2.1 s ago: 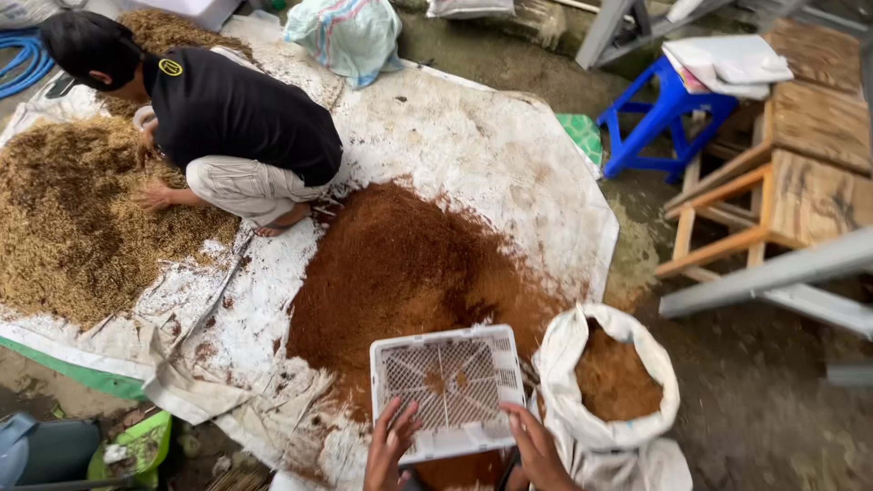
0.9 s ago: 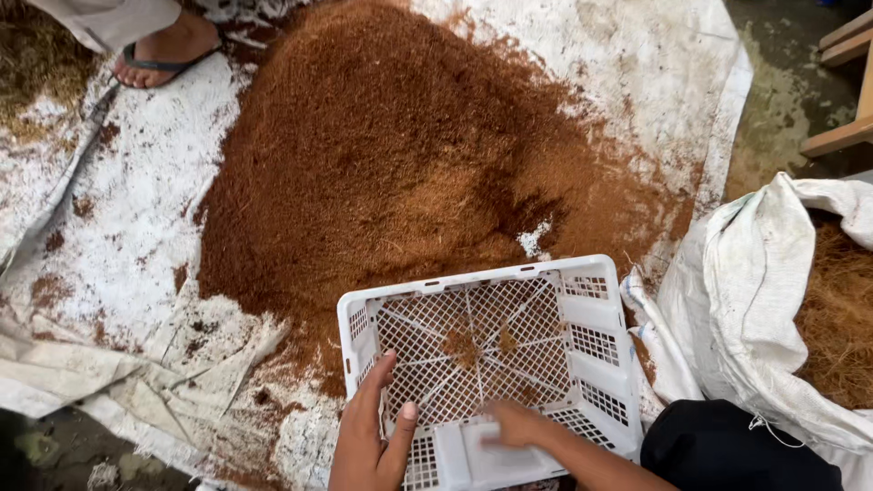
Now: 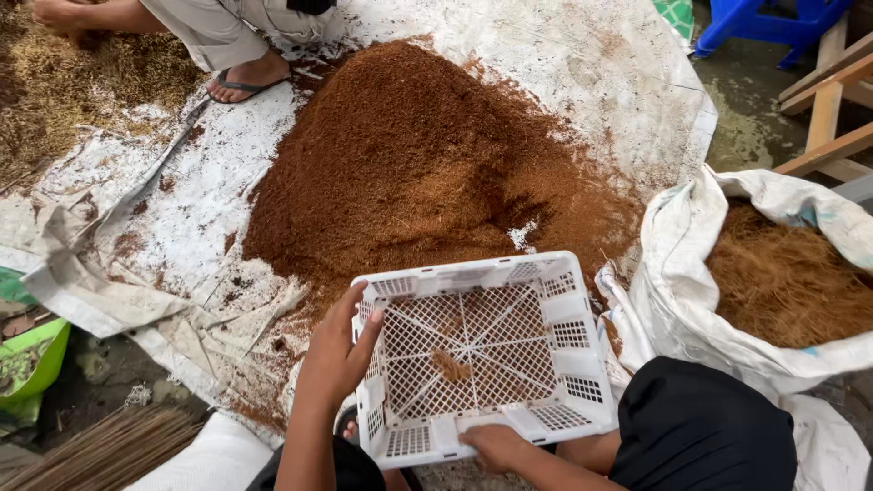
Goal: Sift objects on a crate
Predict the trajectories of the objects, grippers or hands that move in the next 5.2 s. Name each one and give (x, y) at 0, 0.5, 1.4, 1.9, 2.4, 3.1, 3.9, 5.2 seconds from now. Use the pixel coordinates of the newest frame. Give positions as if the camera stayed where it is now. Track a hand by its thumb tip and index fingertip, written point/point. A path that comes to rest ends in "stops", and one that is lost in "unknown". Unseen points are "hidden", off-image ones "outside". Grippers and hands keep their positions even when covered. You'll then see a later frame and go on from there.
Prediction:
small tuft of coconut fibre: (450, 366) (450, 366) (451, 359) (436, 342) (464, 307) hidden hidden hidden
left hand: (381, 313)/(367, 283) (437, 380)/(426, 339) (423, 303)/(416, 271) (414, 309)/(409, 270) (451, 288)/(451, 252) (764, 270)/(683, 235) (632, 344)/(632, 344) (751, 328)/(740, 316)
right hand: (476, 459)/(458, 440) (498, 432)/(495, 412) (457, 370)/(453, 371) (429, 354)/(438, 337) (466, 315)/(456, 314) (747, 281)/(744, 252) (763, 314)/(754, 296) (777, 323)/(781, 293)

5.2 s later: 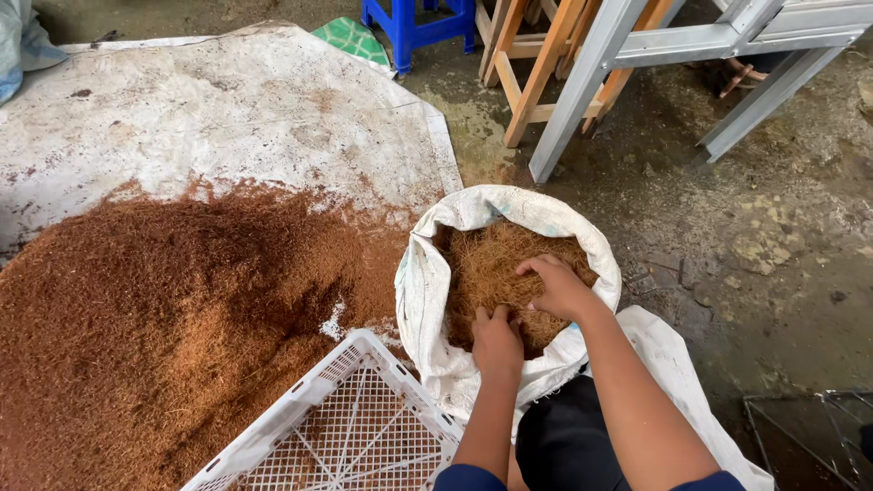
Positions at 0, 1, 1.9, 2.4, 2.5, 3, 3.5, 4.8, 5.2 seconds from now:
left hand: (517, 321)/(507, 313) (344, 424)/(351, 455) (312, 464)/(305, 452) (312, 460)/(311, 457) (305, 472)/(306, 456) (313, 459)/(302, 452) (295, 451)/(291, 480) outside/(265, 483) outside
right hand: (529, 307)/(518, 277) (413, 394)/(394, 389) (412, 385)/(396, 384) (408, 386)/(395, 381) (407, 384)/(394, 382) (405, 386)/(389, 373) (395, 384)/(387, 381) (321, 435)/(311, 413) outside/(241, 485)

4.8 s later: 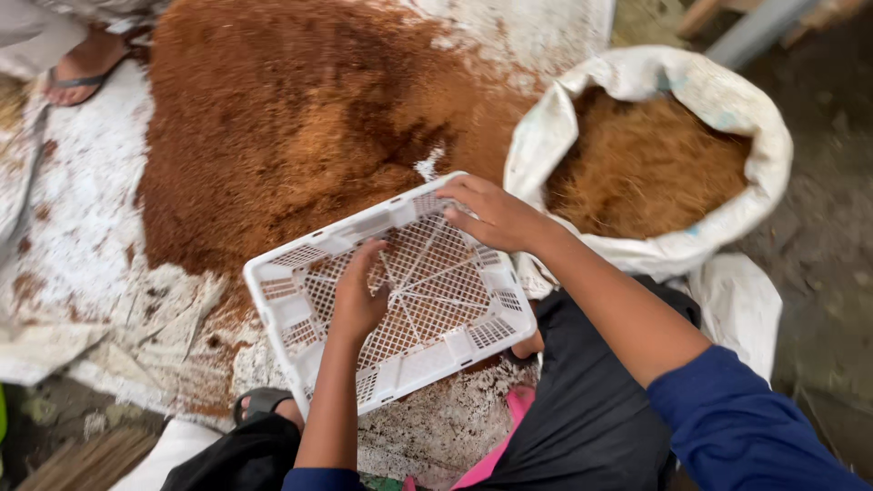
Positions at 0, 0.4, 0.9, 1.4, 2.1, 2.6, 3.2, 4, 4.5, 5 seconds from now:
large clump of brown coconut coir: hidden hidden hidden outside outside outside outside outside outside (238, 292)
left hand: (387, 284)/(382, 241) (319, 352)/(297, 309) outside outside outside outside outside outside outside (222, 312)/(198, 274)
right hand: (446, 214)/(436, 199) (387, 260)/(366, 233) outside outside outside outside outside outside outside (275, 313)/(268, 280)

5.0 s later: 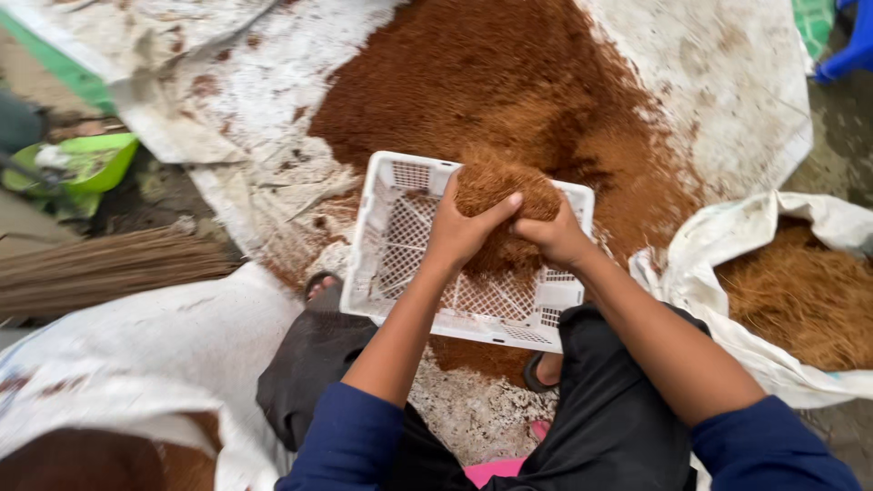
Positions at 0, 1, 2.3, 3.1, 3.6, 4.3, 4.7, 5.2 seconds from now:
large clump of brown coconut coir: (505, 195) (522, 183) (516, 190) (519, 197) (527, 187) (520, 193) (522, 196) (523, 203)
left hand: (527, 199)/(476, 164) (537, 186)/(507, 156) (529, 175)/(507, 171) (531, 217)/(496, 178) (516, 205)/(511, 192) (539, 194)/(526, 159) (504, 224)/(536, 197) (523, 219)/(533, 195)
right hand: (498, 230)/(502, 202) (524, 220)/(538, 162) (517, 228)/(540, 192) (542, 174)/(534, 182) (495, 203)/(517, 180) (519, 215)/(508, 210) (533, 231)/(510, 204) (532, 236)/(515, 206)

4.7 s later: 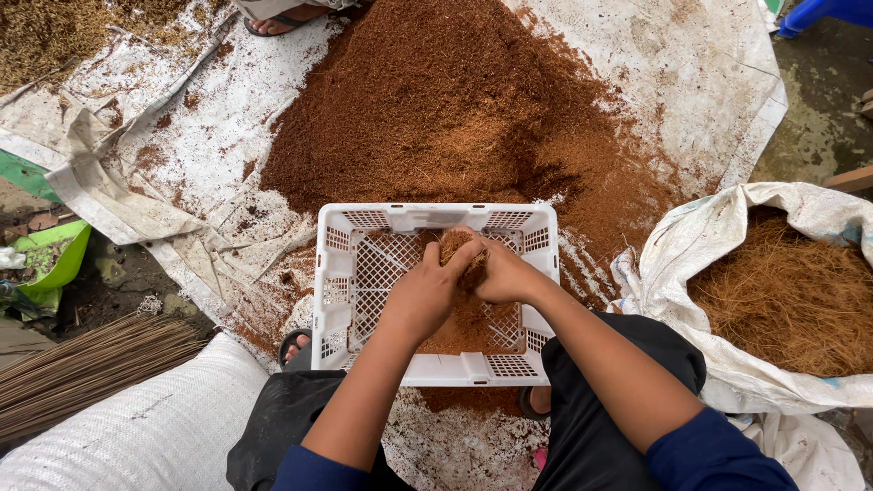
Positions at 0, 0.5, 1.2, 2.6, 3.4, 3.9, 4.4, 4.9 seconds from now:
large clump of brown coconut coir: (460, 251) (465, 255) (464, 243) (463, 228) (464, 233) (450, 238) (446, 247) (442, 289)
left hand: (447, 283)/(476, 247) (465, 275)/(475, 244) (439, 248)/(439, 250) (440, 245)/(430, 256) (435, 231)/(414, 225) (435, 243)/(400, 222) (416, 249)/(414, 244) (384, 276)/(382, 265)
right hand: (478, 286)/(450, 260) (483, 286)/(460, 255) (477, 255)/(461, 232) (470, 228)/(470, 210) (473, 234)/(471, 219) (483, 205)/(481, 207) (458, 247)/(459, 243) (463, 296)/(466, 282)

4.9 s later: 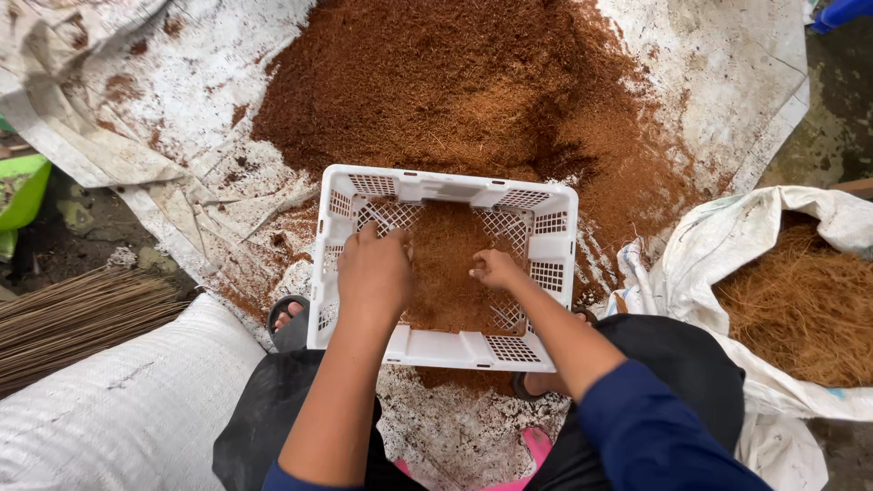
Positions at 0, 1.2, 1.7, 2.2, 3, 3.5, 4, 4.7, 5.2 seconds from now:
large clump of brown coconut coir: (447, 266) (456, 252) (450, 260) (456, 267) (446, 256) (465, 261) (449, 254) (461, 270) (461, 271)
left hand: (407, 255)/(403, 242) (421, 266)/(374, 235) (423, 270)/(374, 232) (422, 275)/(377, 237) (403, 272)/(362, 243) (409, 277)/(369, 245) (409, 280)/(370, 249) (408, 282)/(374, 255) (407, 283)/(376, 261)
right hand: (470, 275)/(473, 260) (435, 271)/(428, 255) (451, 255)/(462, 211) (435, 319)/(452, 306) (383, 278)/(396, 264) (431, 285)/(425, 274) (417, 272)/(422, 251) (431, 277)/(441, 278) (455, 280)/(458, 273)

